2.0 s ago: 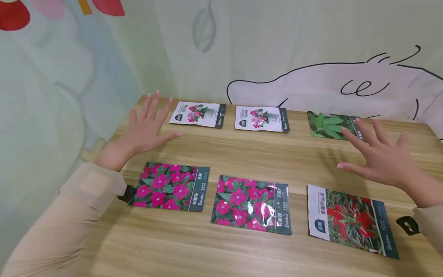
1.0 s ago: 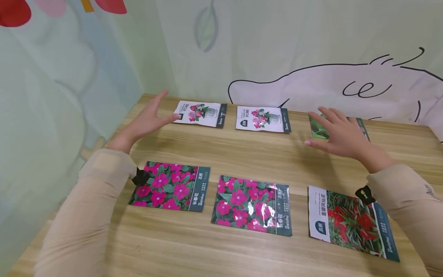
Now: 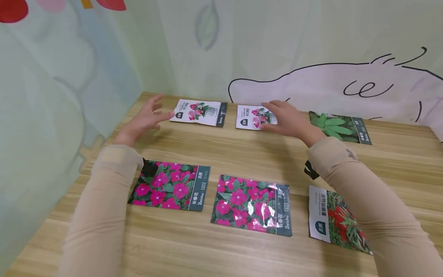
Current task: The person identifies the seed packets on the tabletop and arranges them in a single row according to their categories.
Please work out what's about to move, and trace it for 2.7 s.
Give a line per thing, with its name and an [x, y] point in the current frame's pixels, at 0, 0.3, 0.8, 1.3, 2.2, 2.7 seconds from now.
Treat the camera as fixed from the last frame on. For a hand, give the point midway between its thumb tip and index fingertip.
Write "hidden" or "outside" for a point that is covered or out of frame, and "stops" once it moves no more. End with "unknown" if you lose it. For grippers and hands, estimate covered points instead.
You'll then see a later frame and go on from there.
white seed packet with potted flowers: [199, 112] [199, 112] [199, 112] [199, 113] [193, 116] [196, 103]
left hand: [161, 105] [166, 106] [172, 109] [176, 109] [159, 109] [166, 97]
right hand: [253, 117] [238, 112] [216, 105] [213, 106] [210, 117] [208, 110]

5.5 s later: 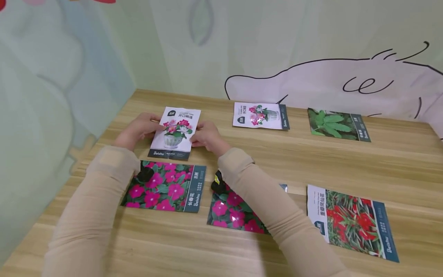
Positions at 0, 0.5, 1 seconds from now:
left hand: [158, 125] [157, 125] [159, 115]
right hand: [184, 135] [187, 133] [198, 126]

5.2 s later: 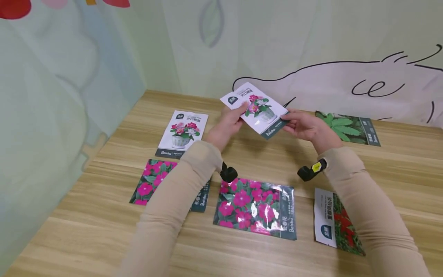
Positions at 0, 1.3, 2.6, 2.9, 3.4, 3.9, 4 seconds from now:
white seed packet with potted flowers: [258, 110] [242, 132] [222, 137] stops
left hand: [239, 103] [219, 119] [202, 124] [201, 124] [207, 123] [226, 122] [230, 122]
right hand: [271, 115] [251, 128] [232, 136] [233, 135] [241, 134] [269, 133] [277, 132]

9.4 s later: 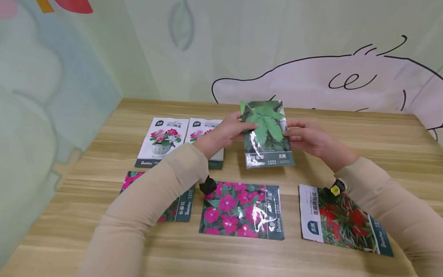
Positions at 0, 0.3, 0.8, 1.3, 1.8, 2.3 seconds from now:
green leaf seed packet: [267, 134] [256, 134] [246, 139] [244, 142] stops
left hand: [247, 121] [234, 123] [224, 128] [221, 130] [222, 130] [212, 127]
right hand: [274, 131] [267, 133] [256, 138] stops

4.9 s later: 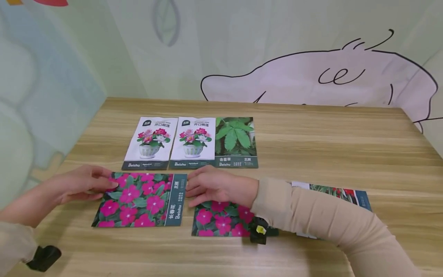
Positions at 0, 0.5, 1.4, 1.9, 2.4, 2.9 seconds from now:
magenta flower seed packet: [141, 199] [140, 192] [174, 170] [181, 134] [195, 126] [200, 124]
left hand: [113, 181] [117, 171] [147, 152] [152, 121] [173, 132] [177, 130]
right hand: [179, 182] [181, 179] [188, 163] [193, 139] [203, 131] [212, 127]

